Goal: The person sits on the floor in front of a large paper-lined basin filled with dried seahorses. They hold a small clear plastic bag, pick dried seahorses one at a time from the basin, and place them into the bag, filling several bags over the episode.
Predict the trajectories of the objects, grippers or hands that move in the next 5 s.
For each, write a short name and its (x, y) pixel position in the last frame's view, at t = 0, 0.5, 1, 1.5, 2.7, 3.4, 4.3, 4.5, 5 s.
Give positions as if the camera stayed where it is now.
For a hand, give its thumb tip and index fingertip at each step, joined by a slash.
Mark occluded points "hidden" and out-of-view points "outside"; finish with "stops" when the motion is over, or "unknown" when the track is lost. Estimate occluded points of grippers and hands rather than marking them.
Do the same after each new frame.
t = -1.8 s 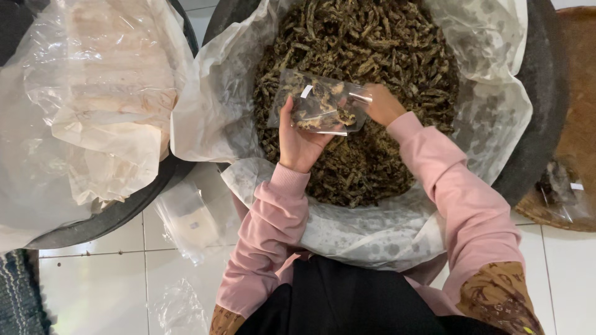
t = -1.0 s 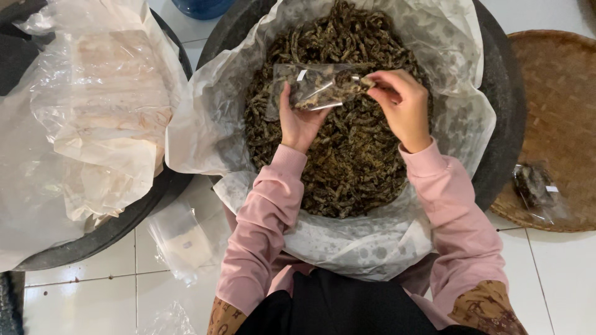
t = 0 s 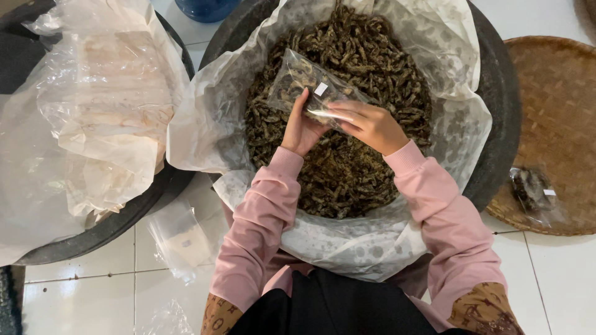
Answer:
filled clear plastic bag with white label: (317, 91) (327, 92) (310, 101) (300, 100) (470, 190) (551, 210) (537, 206) stops
left hand: (304, 90)/(322, 93) (311, 92)/(331, 89) (300, 103)/(316, 100) (294, 107)/(306, 104) (438, 203)/(440, 199) (385, 226)/(398, 221) (381, 222)/(393, 217) (382, 223)/(395, 217) (379, 233)/(388, 224)
right hand: (341, 125)/(333, 111) (364, 119)/(359, 105) (332, 124)/(332, 114) (316, 126)/(318, 119) (512, 218)/(512, 205) (584, 227)/(586, 225) (551, 231)/(560, 230) (558, 241)/(577, 245) (428, 162)/(427, 152)

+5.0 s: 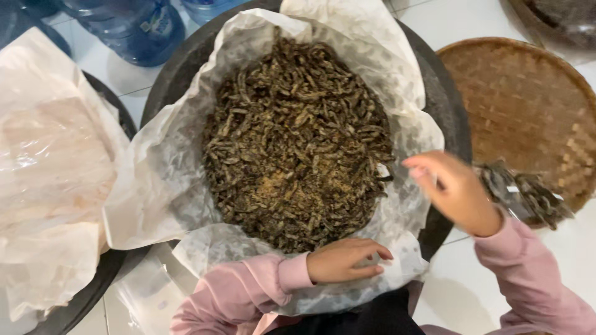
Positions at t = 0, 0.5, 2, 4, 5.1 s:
empty clear plastic packaging: hidden (455, 77) (467, 79) outside outside
left hand: (381, 273)/(389, 258) (369, 275)/(379, 260) (290, 190)/(286, 179) outside (172, 274)/(146, 289)
right hand: (421, 180)/(417, 169) (313, 205)/(305, 199) (451, 89)/(457, 102) (305, 201)/(302, 193) (309, 200)/(304, 190)

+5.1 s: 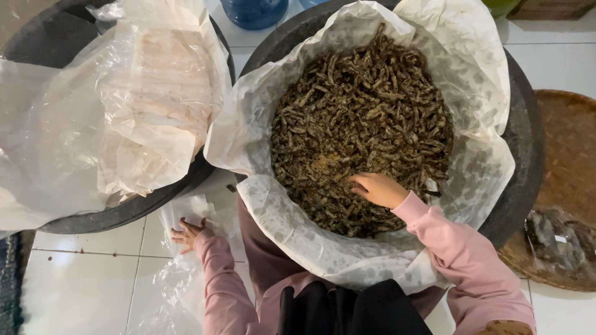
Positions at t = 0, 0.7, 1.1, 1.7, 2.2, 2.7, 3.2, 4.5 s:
clear plastic bag with white label: (189, 223) (189, 228) (187, 240) (342, 193) (397, 207) (386, 161) (361, 148) (370, 154)
left hand: (207, 215)/(183, 219) (200, 235)/(188, 238) (164, 257)/(154, 258) (303, 184)/(300, 175) (370, 191)/(356, 184) (178, 231)/(181, 235) (237, 233)/(239, 236) (358, 146)/(347, 144)
right hand: (353, 190)/(350, 181) (351, 190)/(348, 181) (350, 192)/(348, 183) (380, 152)/(373, 145) (392, 166)/(383, 154) (433, 130)/(429, 128) (396, 128)/(393, 128) (381, 159)/(391, 135)

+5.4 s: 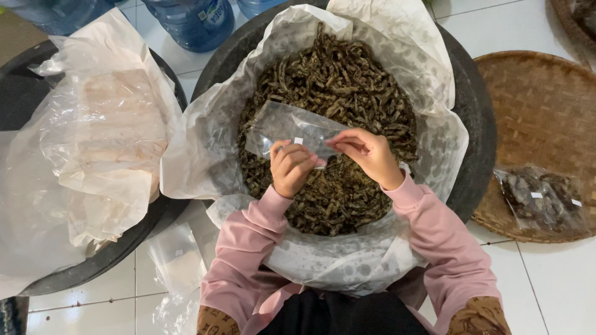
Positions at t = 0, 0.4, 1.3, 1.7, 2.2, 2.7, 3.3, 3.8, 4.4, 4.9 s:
clear plastic bag with white label: (293, 133) (293, 147) (322, 158) (340, 159) (309, 136) (289, 128) (288, 127) (287, 125) (298, 127) (304, 128)
small bunch of dried seahorses: hidden hidden hidden hidden hidden hidden (331, 219) (339, 180) (340, 130) (353, 108)
left hand: (324, 159)/(315, 158) (330, 167)/(333, 158) (323, 153)/(310, 122) (333, 151)/(311, 131) (289, 124)/(270, 114) (260, 120)/(266, 112) (259, 118)/(267, 115) (259, 118)/(267, 115) (272, 118)/(277, 115) (276, 119)/(286, 120)
right hand: (341, 147)/(336, 139) (328, 172)/(317, 151) (321, 170)/(303, 150) (323, 164)/(313, 136) (350, 159)/(343, 162) (343, 233)/(330, 202) (343, 233)/(340, 224) (337, 190)/(338, 185) (344, 133)/(346, 132) (360, 118)/(358, 102)

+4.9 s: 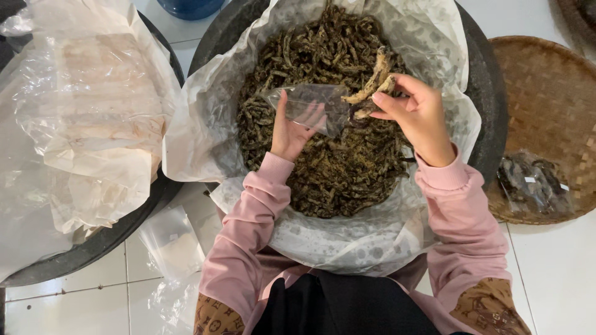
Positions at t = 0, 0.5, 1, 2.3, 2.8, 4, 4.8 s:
clear plastic bag with white label: (309, 107) (306, 109) (299, 115) (307, 105) (318, 111) (303, 120) (304, 112)
small bunch of dried seahorses: (372, 86) (341, 99) (311, 115) (298, 107) (301, 108) (283, 117) (279, 107)
left hand: (282, 96)/(288, 98) (285, 95)/(303, 96) (257, 96)/(278, 85) (262, 89)/(286, 75) (290, 97)/(303, 81) (276, 103)/(284, 101) (265, 100)/(280, 91)
right hand: (381, 97)/(378, 80) (344, 112)/(352, 96) (332, 134)/(325, 120) (317, 132)/(313, 117) (310, 137)/(312, 125) (333, 199)/(333, 172) (330, 208)/(330, 189)

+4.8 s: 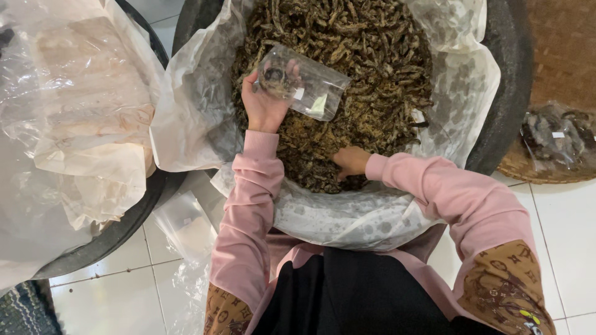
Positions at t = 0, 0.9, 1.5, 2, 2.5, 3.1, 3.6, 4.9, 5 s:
clear plastic bag with white label: (301, 83) (306, 73) (302, 71) (298, 69) (295, 71) (291, 72) (268, 68) (307, 78) (307, 79)
small bunch of dried seahorses: (274, 79) (278, 67) (272, 67) (269, 64) (274, 61) (268, 69) (248, 71) (288, 76) (288, 76)
long dried seahorse: hidden hidden (314, 149) (378, 87) (310, 97) (318, 94) (285, 91) (303, 84) (304, 84)
left hand: (257, 74)/(273, 61) (254, 66)/(262, 36) (252, 65)/(259, 41) (249, 64)/(255, 41) (254, 63)/(257, 29) (250, 67)/(257, 41) (220, 69)/(233, 41) (272, 68)/(291, 49) (275, 68)/(297, 52)
right hand: (339, 181)/(337, 162) (324, 179)/(335, 167) (335, 151)/(341, 151) (403, 102)/(411, 88) (325, 106)/(327, 107) (352, 88)/(345, 72) (335, 113)/(318, 101) (325, 109)/(317, 93) (324, 107)/(321, 94)

